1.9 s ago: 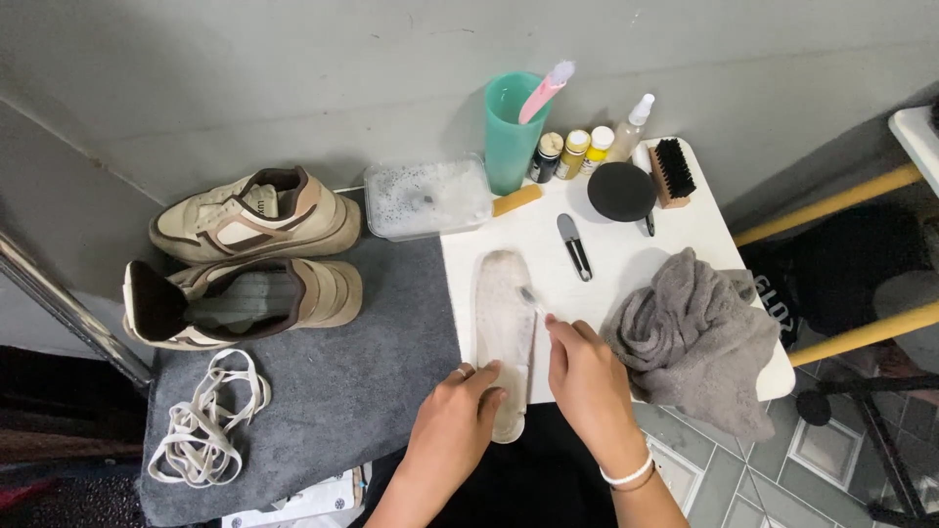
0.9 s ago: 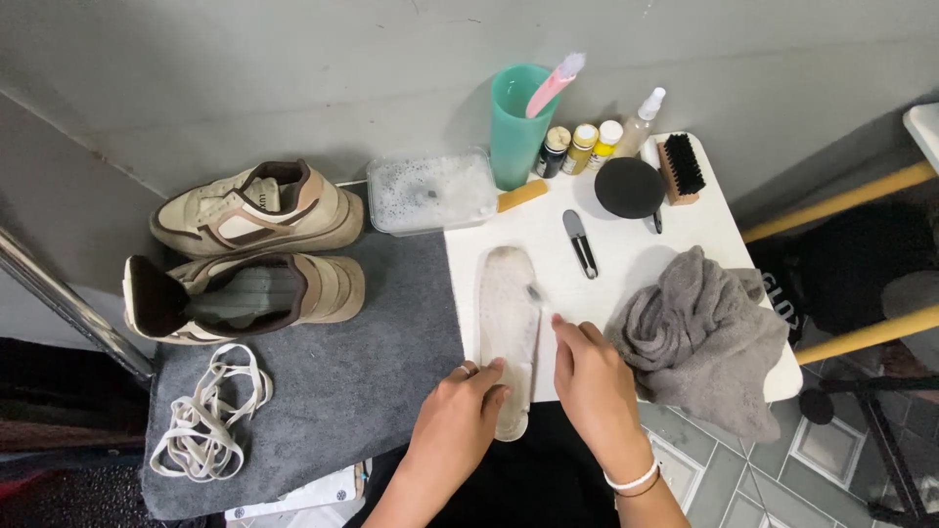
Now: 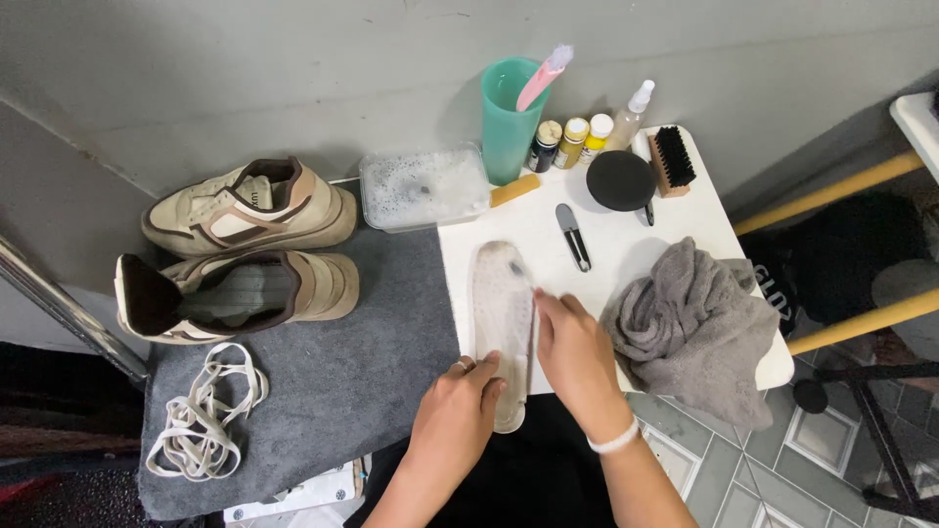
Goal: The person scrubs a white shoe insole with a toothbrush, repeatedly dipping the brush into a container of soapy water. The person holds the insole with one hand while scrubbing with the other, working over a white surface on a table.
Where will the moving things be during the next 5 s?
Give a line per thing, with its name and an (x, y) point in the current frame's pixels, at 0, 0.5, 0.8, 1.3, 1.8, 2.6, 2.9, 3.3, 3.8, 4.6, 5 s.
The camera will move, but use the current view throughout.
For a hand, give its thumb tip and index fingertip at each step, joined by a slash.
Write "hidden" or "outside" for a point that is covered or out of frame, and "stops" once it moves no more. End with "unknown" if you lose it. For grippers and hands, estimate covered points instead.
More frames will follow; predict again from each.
clear toothbrush with dark bristles: (536, 290) (537, 306) (543, 318) (539, 319) (541, 325) (530, 305) (542, 333) (550, 357) (549, 355) (523, 315) (524, 304)
right hand: (546, 311)/(536, 292) (548, 329)/(538, 310) (553, 340)/(542, 321) (549, 342)/(540, 323) (549, 345)/(540, 330) (541, 326)/(529, 309) (550, 356)/(540, 339) (559, 380)/(552, 372) (559, 378)/(553, 372) (543, 340)/(526, 319) (543, 326)/(524, 305)

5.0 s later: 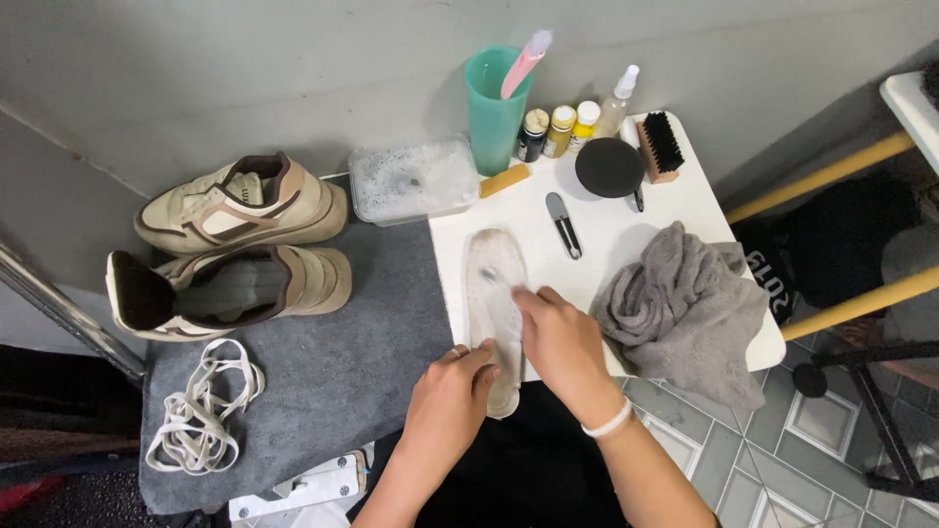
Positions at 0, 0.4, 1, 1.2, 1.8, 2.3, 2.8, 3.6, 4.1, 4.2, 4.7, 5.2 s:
clear toothbrush with dark bristles: (514, 290) (532, 314) (529, 296) (524, 291) (536, 309) (516, 299) (511, 302) (442, 185) (467, 221) (492, 245) (518, 293) (517, 301)
left hand: (491, 371)/(492, 343) (489, 369)/(490, 344) (491, 370)/(492, 344) (490, 370)/(494, 345) (491, 371)/(493, 346) (490, 366)/(495, 343) (487, 367)/(494, 341) (481, 381)/(490, 347) (496, 396)/(469, 355) (512, 408)/(479, 367) (486, 393)/(474, 353) (486, 389)/(474, 351)
right hand: (532, 312)/(513, 291) (550, 335)/(534, 317) (548, 314)/(529, 298) (545, 313)/(526, 294) (552, 332)/(540, 314) (534, 320)/(515, 304) (528, 317)/(513, 313) (459, 189)/(468, 211) (473, 225)/(465, 229) (505, 254)/(489, 247) (533, 312)/(514, 298) (540, 319)/(520, 304)

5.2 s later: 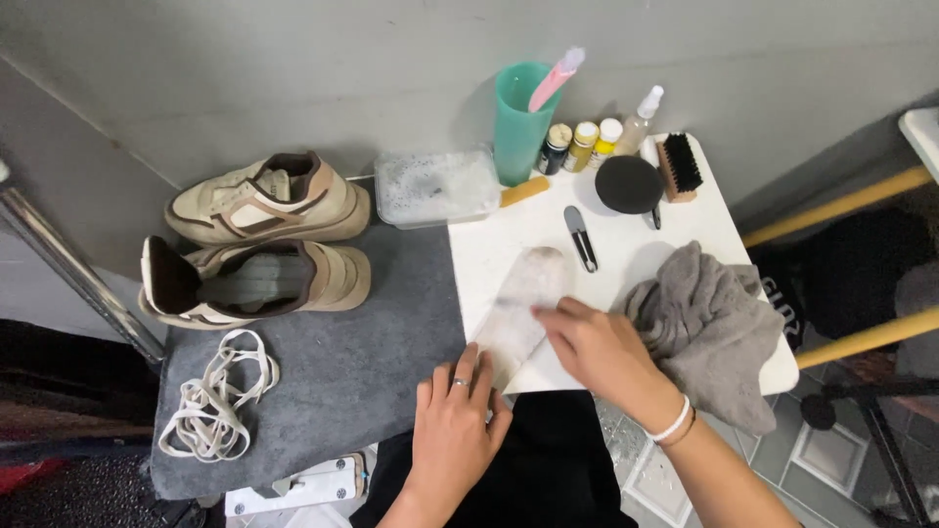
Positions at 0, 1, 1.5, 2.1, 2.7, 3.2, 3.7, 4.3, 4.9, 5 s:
clear toothbrush with dark bristles: (531, 309) (548, 288) (556, 285) (541, 304) (552, 292) (550, 302) (557, 317) (552, 325) (575, 314) (559, 337)
right hand: (553, 328)/(533, 312) (581, 306)/(547, 287) (579, 302)/(557, 284) (567, 322)/(541, 304) (586, 307)/(552, 291) (581, 321)/(552, 299) (581, 339)/(558, 315) (579, 342)/(558, 316) (601, 332)/(571, 313) (576, 355)/(558, 340)

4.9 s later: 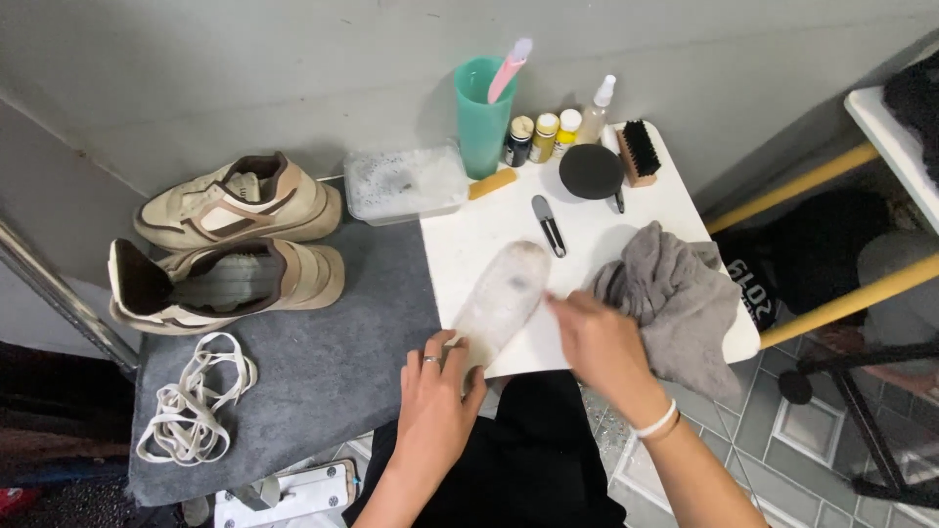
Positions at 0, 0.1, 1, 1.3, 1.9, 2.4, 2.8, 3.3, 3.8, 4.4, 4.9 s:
clear toothbrush with dark bristles: (546, 296) (531, 320) (548, 322) (556, 316) (561, 309) (551, 322) (536, 336) (558, 315) (545, 334) (547, 328) (555, 316)
right hand: (570, 312)/(542, 296) (548, 335)/(530, 322) (560, 344)/(546, 335) (564, 336)/(560, 334) (574, 326)/(561, 321) (568, 343)/(549, 328) (548, 359)/(531, 348) (568, 338)/(555, 325) (554, 355)/(542, 353) (557, 347)/(544, 334) (566, 340)/(554, 335)

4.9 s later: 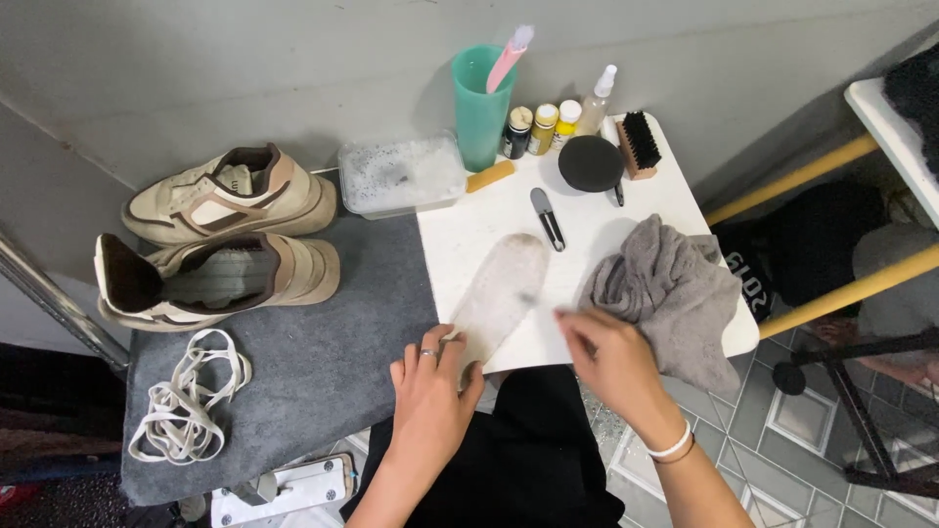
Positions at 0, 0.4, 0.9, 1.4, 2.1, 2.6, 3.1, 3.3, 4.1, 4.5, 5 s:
clear toothbrush with dark bristles: (555, 311) (547, 319) (558, 302) (544, 308) (536, 296) (525, 289) (506, 299) (510, 291) (562, 293) (539, 296) (542, 270)
right hand: (566, 335)/(554, 330) (555, 340)/(543, 336) (566, 319)/(560, 317) (552, 324)/(539, 316) (543, 311)/(532, 309) (536, 305)/(524, 300) (517, 312)/(515, 320) (526, 303)/(518, 312) (572, 311)/(568, 300) (547, 309)/(544, 312) (549, 283)/(549, 289)

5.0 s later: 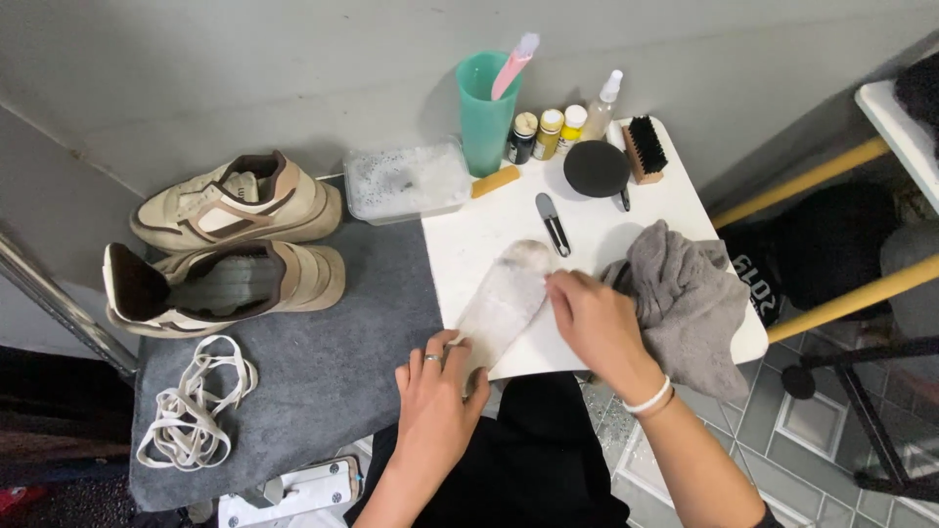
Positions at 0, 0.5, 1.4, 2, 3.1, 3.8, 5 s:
clear toothbrush with dark bristles: (547, 276) (546, 281) (555, 282) (565, 315) (575, 319) (578, 320) (571, 328)
right hand: (554, 289)/(553, 295) (556, 295)/(547, 297) (565, 297)/(562, 298) (573, 337)/(564, 335) (581, 337)/(575, 337) (584, 338)/(579, 335) (580, 345)/(575, 343)

